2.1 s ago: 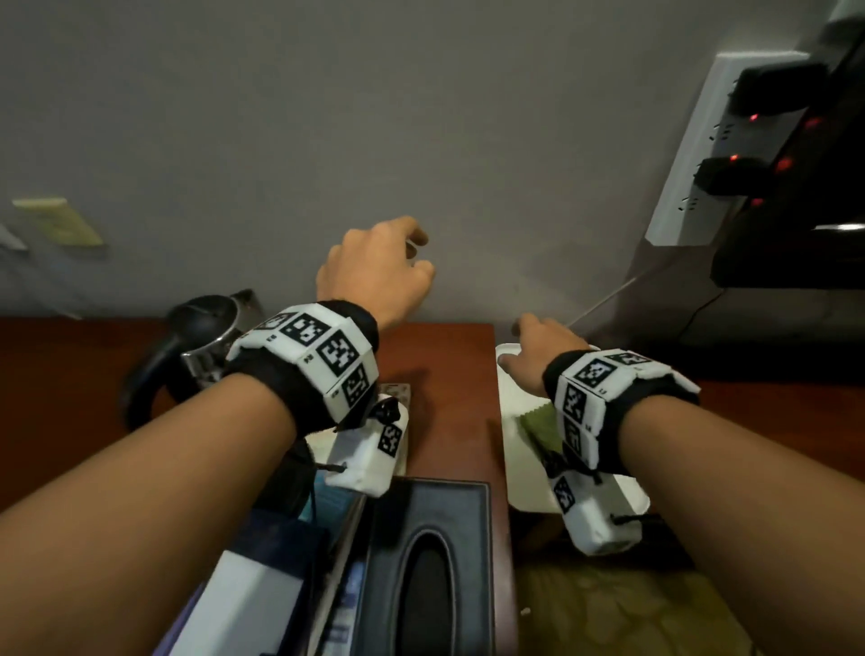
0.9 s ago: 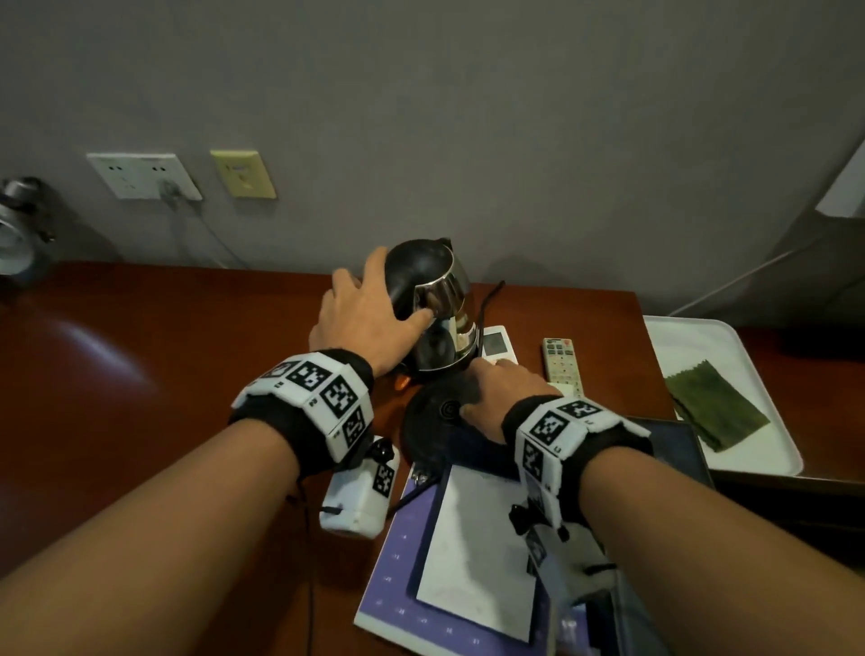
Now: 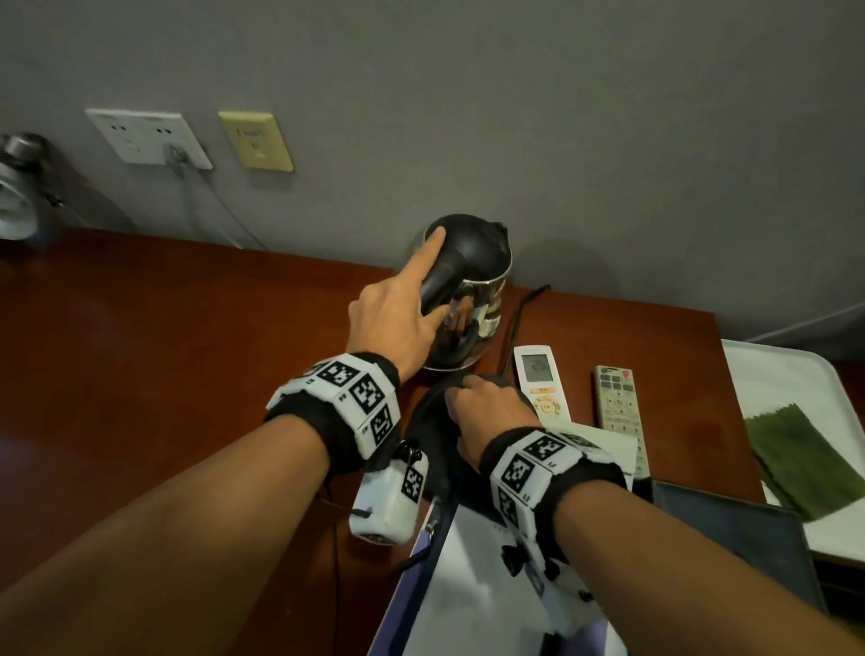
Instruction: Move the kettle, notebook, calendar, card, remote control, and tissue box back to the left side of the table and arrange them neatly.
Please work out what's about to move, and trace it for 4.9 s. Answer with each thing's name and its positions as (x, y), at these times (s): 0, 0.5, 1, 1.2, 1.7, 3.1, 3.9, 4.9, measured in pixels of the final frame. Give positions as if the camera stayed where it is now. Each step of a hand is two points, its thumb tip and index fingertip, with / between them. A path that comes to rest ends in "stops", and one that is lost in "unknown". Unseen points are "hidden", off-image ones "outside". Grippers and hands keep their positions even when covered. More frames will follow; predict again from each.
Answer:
steel electric kettle with black handle: (464, 291) (295, 241) (158, 215) (115, 201) (41, 205) (141, 247) (119, 254) (119, 254)
round black kettle base: (441, 427) (404, 367) (271, 320) (212, 300) (113, 288) (75, 302) stops
left hand: (444, 301)/(429, 220) (257, 248)/(212, 160) (64, 215)/(3, 122) (17, 198)/outside outside outside (12, 205)/outside (465, 452)/(485, 400)
right hand: (464, 425)/(453, 405) (403, 366)/(406, 345) (256, 308)/(265, 290) (199, 286)/(207, 271) (106, 275)/(114, 262) (114, 277)/(143, 262) (143, 281)/(168, 267) (550, 550)/(598, 535)

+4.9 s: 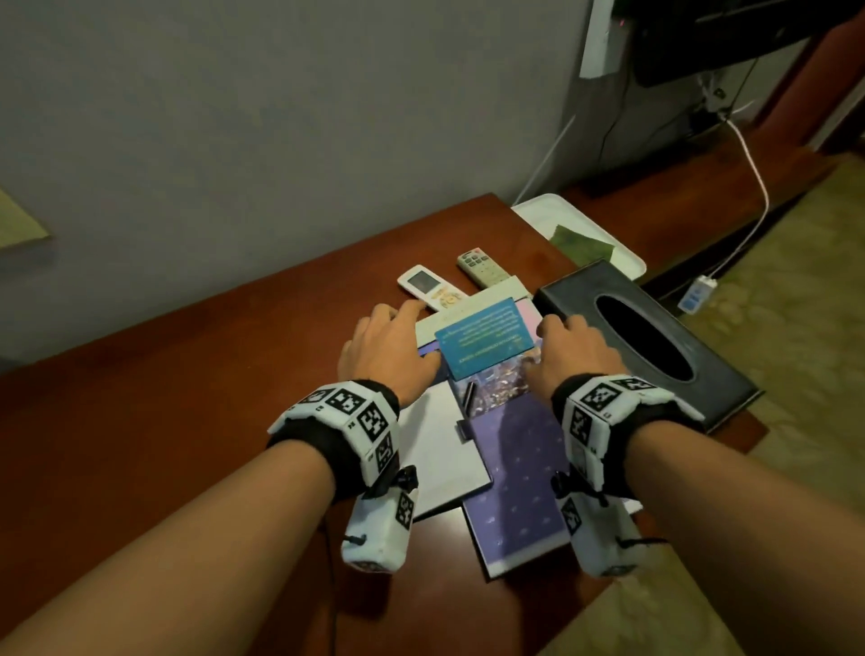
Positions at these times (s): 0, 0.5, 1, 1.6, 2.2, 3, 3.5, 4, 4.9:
white notepad on dark blue holder: (435, 446) (435, 446) (431, 450) (417, 444) (302, 474) outside outside outside outside
small blue card: (484, 338) (484, 338) (473, 341) (463, 337) (352, 320) outside outside outside outside
left hand: (437, 342)/(422, 302) (434, 366)/(417, 338) (427, 367)/(415, 359) (409, 344)/(406, 364) (298, 351)/(302, 382) outside outside outside outside
right hand: (527, 358)/(542, 330) (490, 352)/(495, 293) (488, 367)/(489, 302) (468, 354)/(481, 333) (400, 315)/(383, 306) outside outside outside outside

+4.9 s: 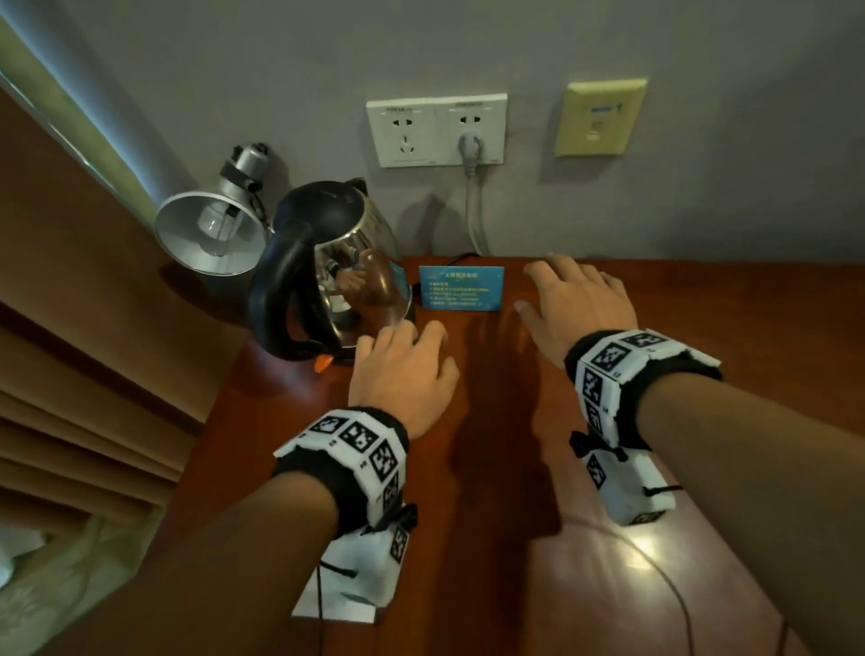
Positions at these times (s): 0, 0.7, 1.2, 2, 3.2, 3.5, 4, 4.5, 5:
black pen: outside outside outside outside (408, 483) (383, 457) (373, 482) (362, 508) (362, 508)
left hand: (455, 349)/(446, 338) outside outside outside (424, 442)/(396, 439) (403, 460)/(370, 449) (421, 432)/(388, 426) (785, 424)/(722, 393) outside
right hand: (520, 299)/(530, 267) outside outside outside (529, 374)/(533, 342) (521, 379)/(525, 347) (532, 377)/(533, 345) outside outside

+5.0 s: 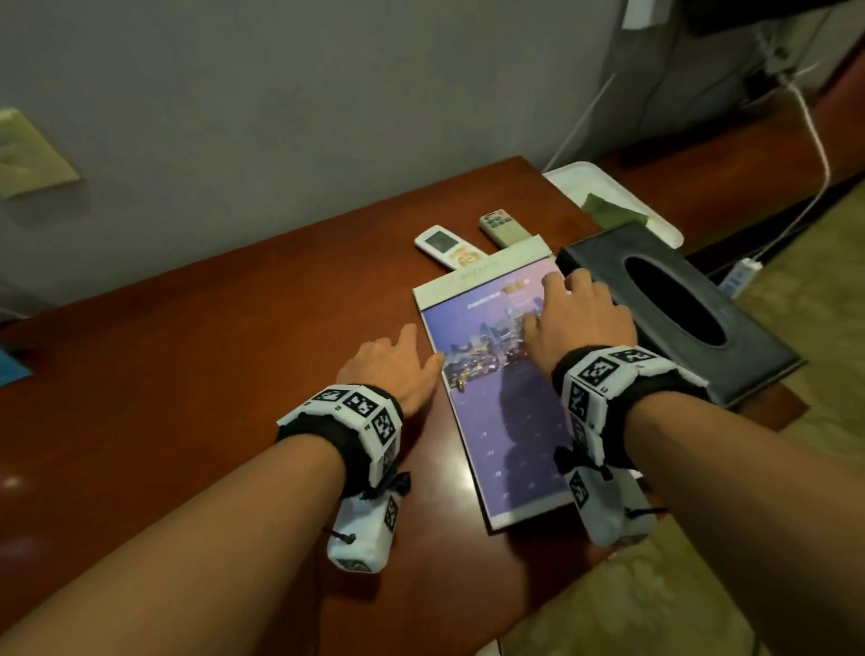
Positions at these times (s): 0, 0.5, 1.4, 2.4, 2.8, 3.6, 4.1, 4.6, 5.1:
purple calendar: (503, 379) (531, 375) (512, 376) (130, 594) (59, 645) (24, 654) (31, 594) stops
left hand: (441, 348)/(414, 333) (497, 348)/(464, 329) (475, 335)/(442, 303) (94, 534)/(32, 496) (20, 595)/outside outside (151, 477)/(117, 424) (461, 379)/(432, 321) (506, 305)/(481, 254)
right hand: (529, 311)/(549, 285) (573, 323)/(588, 311) (543, 325)/(562, 309) (177, 501)/(201, 461) (111, 554)/(136, 511) (52, 584)/(62, 521) (205, 488)/(223, 429) (557, 413)/(581, 364) (545, 392)/(575, 337)

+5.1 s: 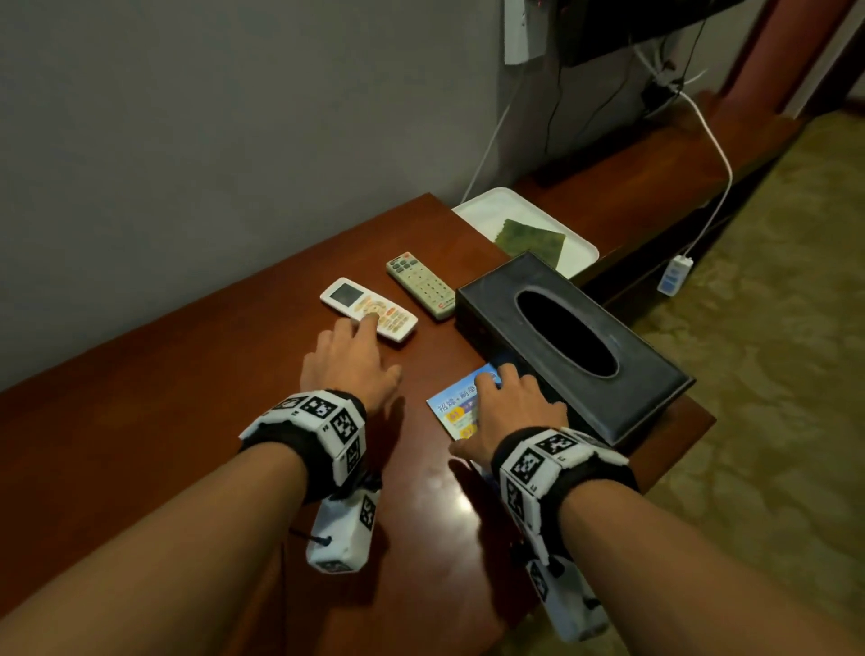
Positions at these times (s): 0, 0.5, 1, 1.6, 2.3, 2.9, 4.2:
white remote with display: (369, 308) (365, 307) (351, 315) (83, 433) outside outside outside
blue sign in clear acrylic stand: (466, 408) (452, 408) (441, 381) (212, 366) outside (9, 384) (30, 359)
left hand: (401, 359)/(372, 309) (409, 346)/(404, 302) (400, 346)/(395, 325) (155, 453)/(145, 433) outside outside outside
right hand: (447, 447)/(478, 381) (444, 447)/(468, 380) (417, 418)/(448, 326) (169, 391)/(184, 310) outside outside outside/(12, 302)

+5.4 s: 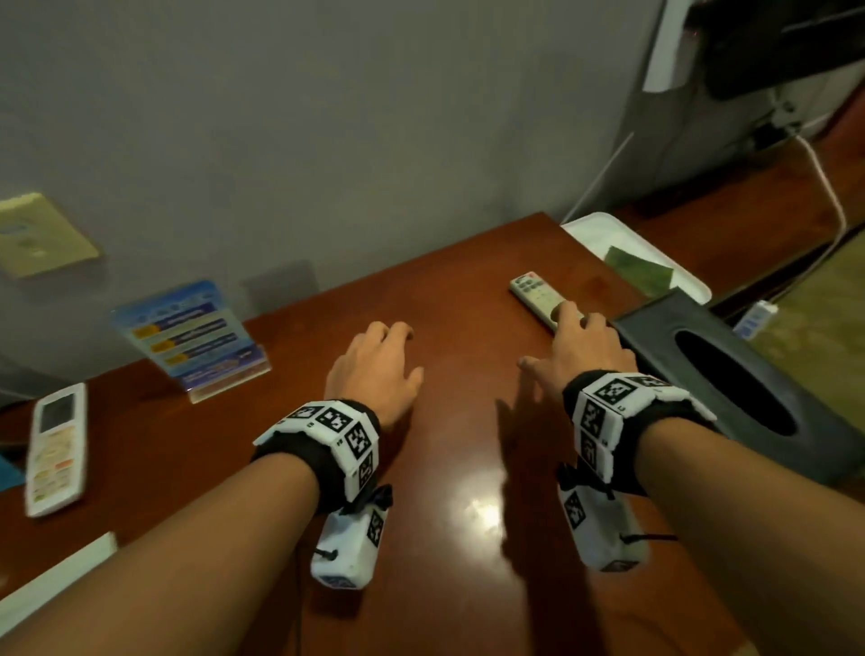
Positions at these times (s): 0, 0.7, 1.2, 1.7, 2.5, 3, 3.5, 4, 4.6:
grey TV remote: (543, 300) (535, 290) (493, 291) (282, 405) (114, 423) (113, 407) (128, 421) (128, 421) hidden
left hand: (426, 356)/(414, 325) (460, 310)/(446, 284) (411, 314)/(399, 288) (174, 436)/(168, 409) (16, 489)/(17, 456) outside/(3, 448) (24, 468)/(34, 435) (355, 379)/(358, 342) (677, 403)/(729, 340)
right hand: (519, 354)/(560, 317) (530, 320)/(545, 288) (492, 322)/(507, 287) (267, 432)/(292, 382) (99, 453)/(132, 406) (102, 432)/(127, 394) (122, 423)/(145, 397) (437, 367)/(457, 350) (740, 434)/(775, 398)

